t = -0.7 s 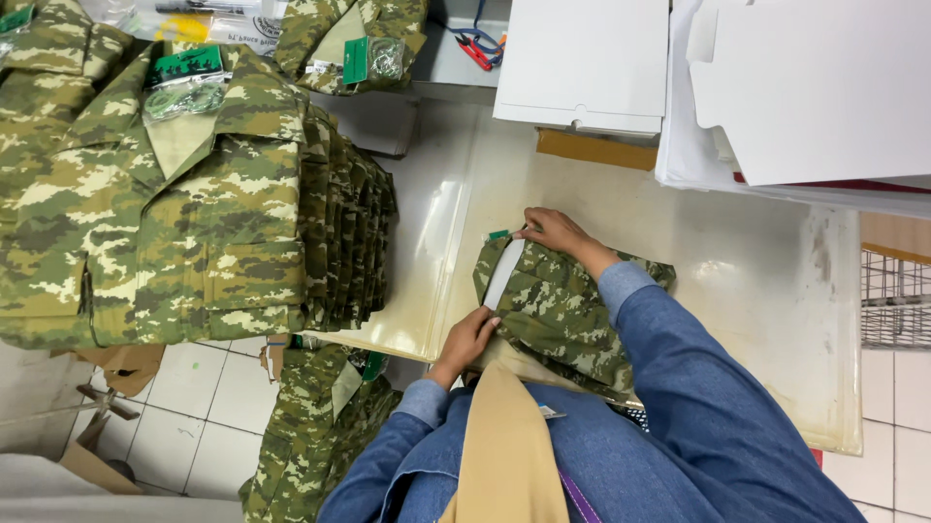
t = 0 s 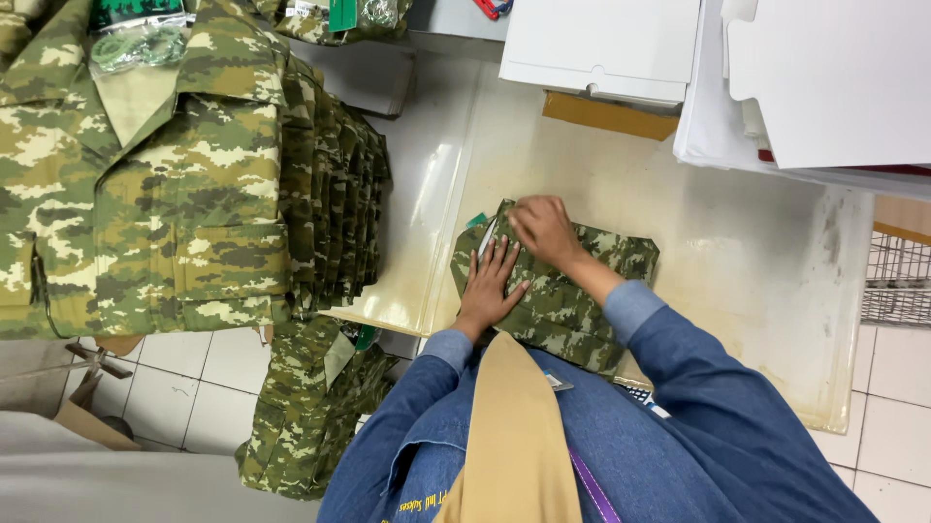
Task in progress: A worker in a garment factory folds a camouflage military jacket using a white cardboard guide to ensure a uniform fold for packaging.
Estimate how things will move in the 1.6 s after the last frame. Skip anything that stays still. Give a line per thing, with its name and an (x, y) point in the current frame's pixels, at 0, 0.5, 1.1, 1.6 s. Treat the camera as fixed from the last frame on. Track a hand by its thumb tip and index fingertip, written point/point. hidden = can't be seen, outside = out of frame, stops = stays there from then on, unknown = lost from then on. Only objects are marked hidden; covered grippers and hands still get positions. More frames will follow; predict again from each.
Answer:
folded camouflage jacket: (560, 291) (548, 273) stops
left hand: (530, 289)/(520, 252) (511, 257)/(506, 227) (516, 251)/(509, 223) (517, 226)/(495, 227)
right hand: (511, 226)/(512, 213) (573, 125)/(578, 97) (582, 93)/(586, 86) (532, 223)/(533, 220)

